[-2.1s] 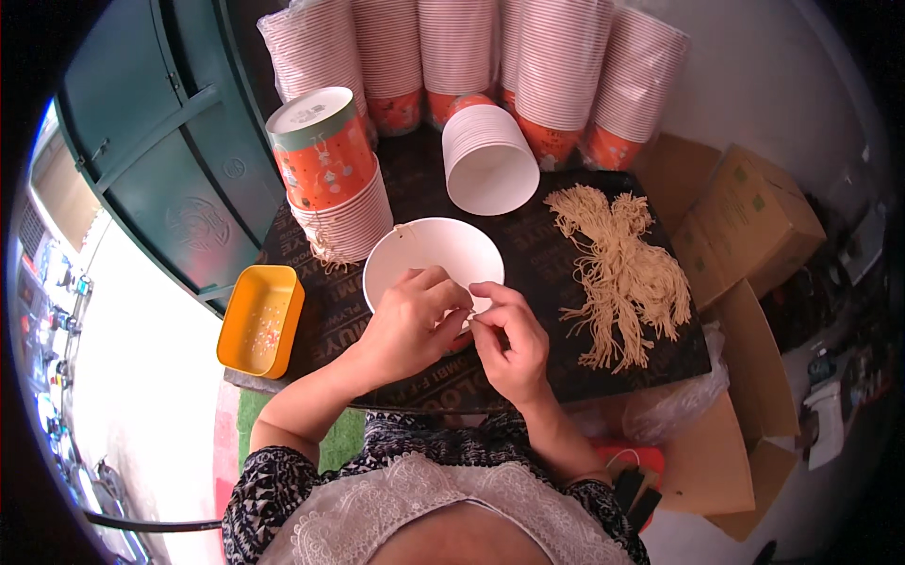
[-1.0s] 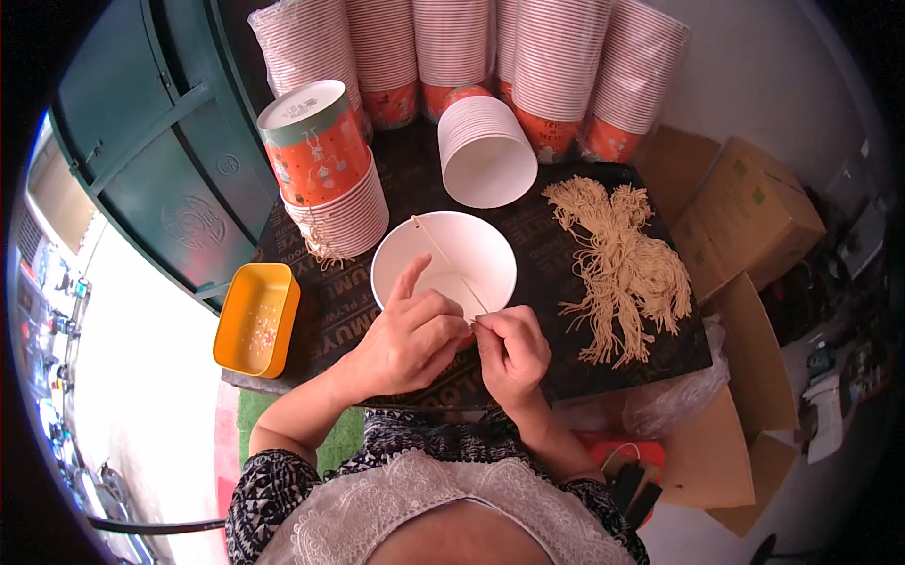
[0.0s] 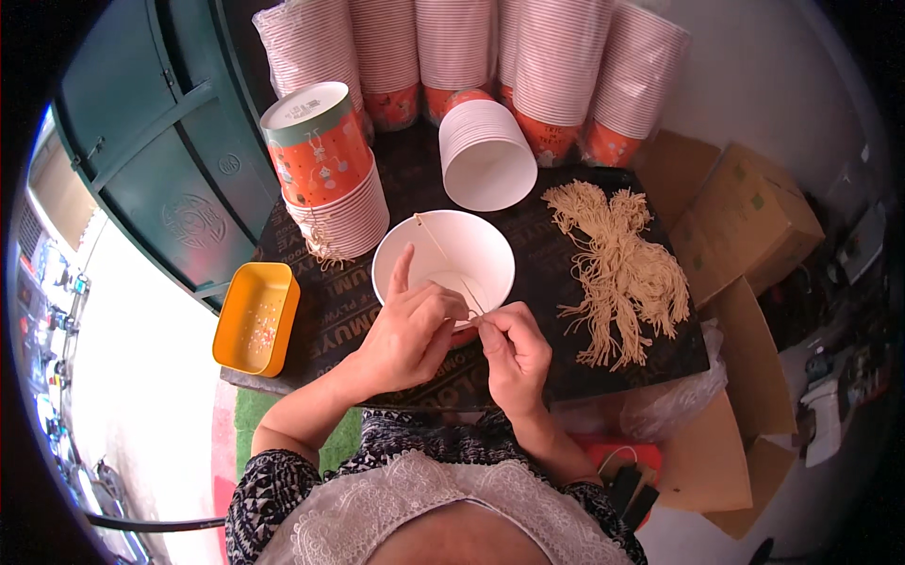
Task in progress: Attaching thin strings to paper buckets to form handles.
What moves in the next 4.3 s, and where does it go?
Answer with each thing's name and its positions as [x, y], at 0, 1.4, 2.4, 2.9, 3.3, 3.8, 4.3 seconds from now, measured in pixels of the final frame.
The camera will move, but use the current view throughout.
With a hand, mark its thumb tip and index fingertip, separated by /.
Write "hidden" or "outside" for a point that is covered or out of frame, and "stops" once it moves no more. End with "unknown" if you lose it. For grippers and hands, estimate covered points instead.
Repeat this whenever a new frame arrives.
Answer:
orange Halloween paper bucket: [444, 270] [460, 272] [459, 274] [437, 251] [181, 211] [215, 128] [297, 110]
thin beige string: [455, 273] [500, 295] [489, 290] [398, 258] [317, 229] [240, 202] hidden
left hand: [444, 322]/[458, 320] [452, 329]/[455, 330] [435, 332]/[433, 291] [381, 319]/[364, 300] [139, 277]/[137, 277] [194, 112]/[182, 108] [297, 82]/[290, 74]
right hand: [483, 324]/[481, 323] [512, 319]/[511, 324] [496, 329]/[495, 315] [503, 319]/[499, 314] [503, 323]/[495, 306] [510, 332]/[497, 331] [509, 336]/[497, 337]

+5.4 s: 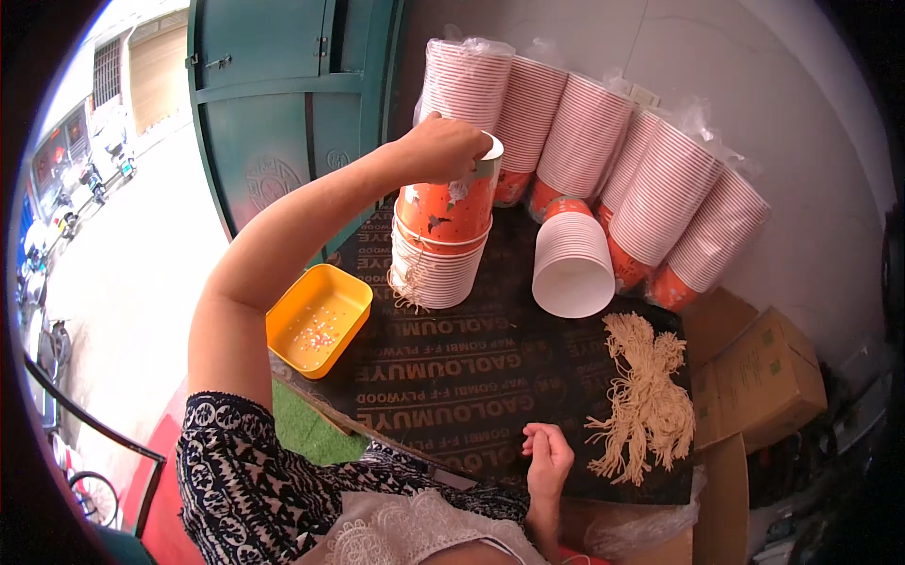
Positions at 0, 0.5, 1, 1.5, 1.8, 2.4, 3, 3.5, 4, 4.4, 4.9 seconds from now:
orange Halloween paper bucket: [574, 284] [574, 284] [574, 284] [574, 284] [575, 282] [572, 287] [556, 353] [521, 376] [506, 363] stops
left hand: [469, 164]/[467, 160] [469, 168]/[466, 162] [469, 173]/[464, 168] [531, 290]/[521, 281] [545, 280]/[529, 268] [535, 274]/[529, 273] [510, 376]/[504, 342] [491, 426]/[491, 316] [469, 406]/[444, 310] [412, 391]/[403, 342] [401, 392]/[399, 371]
right hand: [539, 432]/[528, 429] [538, 432]/[527, 429] [537, 432]/[527, 427] [572, 368]/[575, 363] [599, 304]/[613, 296] [607, 292]/[612, 295] [595, 363]/[588, 353] [576, 363]/[552, 387] [577, 379]/[539, 391] [575, 444]/[573, 444] [614, 398]/[612, 393]

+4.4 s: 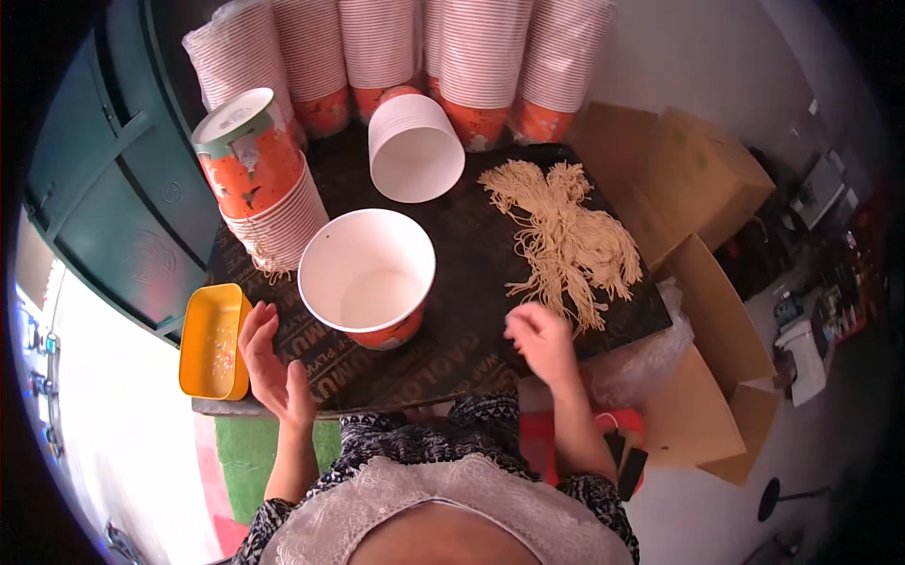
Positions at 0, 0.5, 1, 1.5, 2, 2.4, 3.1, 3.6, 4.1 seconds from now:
thin beige string: hidden hidden hidden hidden [484, 318] [479, 330] [429, 323] [426, 317] [420, 309]
left hand: [299, 360]/[270, 318] [290, 367]/[281, 348] [288, 373]/[287, 359] [289, 376]/[291, 366] [379, 379]/[383, 356] [413, 375]/[408, 374] [338, 320]/[335, 335] [357, 290]/[350, 295] [400, 316]/[406, 312]
right hand: [510, 321]/[508, 321] [531, 255]/[526, 250] [537, 303]/[540, 297] [524, 309]/[527, 309] [430, 357]/[417, 313] [419, 368]/[412, 329] [431, 330]/[441, 335] [426, 321]/[436, 326] [422, 313]/[430, 318]

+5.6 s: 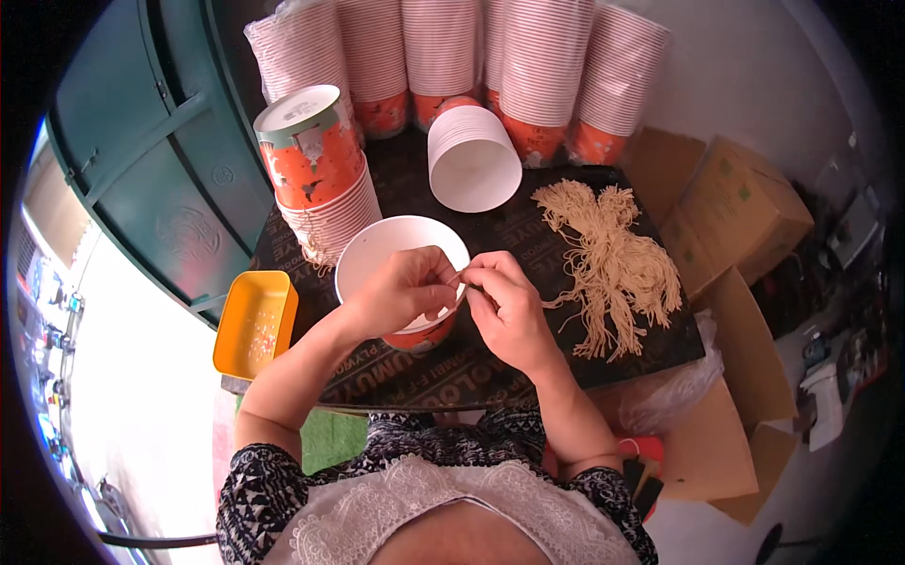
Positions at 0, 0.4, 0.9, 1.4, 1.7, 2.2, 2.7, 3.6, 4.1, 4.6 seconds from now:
orange Halloween paper bucket: [404, 278] [408, 279] [408, 278] [411, 278] [410, 274] [417, 267] [419, 264] [423, 270] stops
thin beige string: [464, 275] [461, 279] [465, 278] [463, 276] [465, 272] [458, 289] [468, 301] stops
left hand: [453, 298]/[451, 292] [456, 301]/[452, 294] [458, 293]/[454, 292] [459, 302]/[452, 295] [451, 292]/[451, 279] [449, 298]/[441, 291] [437, 282]/[436, 280] [443, 311]/[443, 305] [450, 304]/[452, 298] [451, 294]/[453, 291]
right hand: [473, 291]/[467, 276] [466, 299]/[464, 285] [468, 299]/[476, 291] [477, 287]/[471, 273] [473, 286]/[464, 268] [466, 291]/[462, 282] [474, 322]/[469, 318] [468, 293]/[474, 291] [470, 300]/[472, 298] [474, 304]/[468, 304]

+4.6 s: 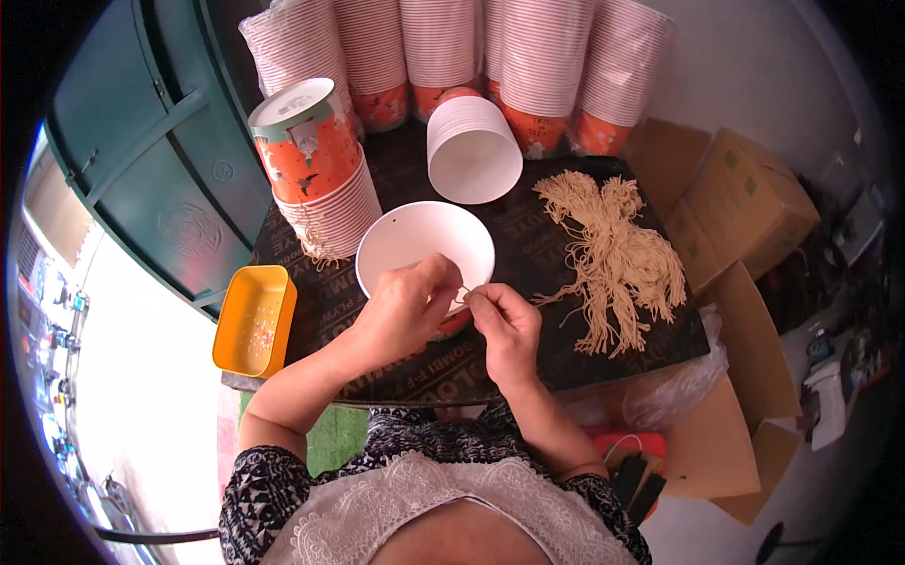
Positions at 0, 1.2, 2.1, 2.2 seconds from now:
orange Halloween paper bucket: [426, 264] [428, 263] [445, 280] [438, 279]
thin beige string: [465, 294] [488, 322] [526, 237] [523, 244]
left hand: [448, 288]/[450, 285] [443, 293]/[440, 291] [398, 324]/[394, 315] [400, 331]/[394, 324]
right hand: [472, 298]/[466, 298] [512, 338]/[513, 334] [559, 252]/[552, 250] [557, 256]/[549, 252]

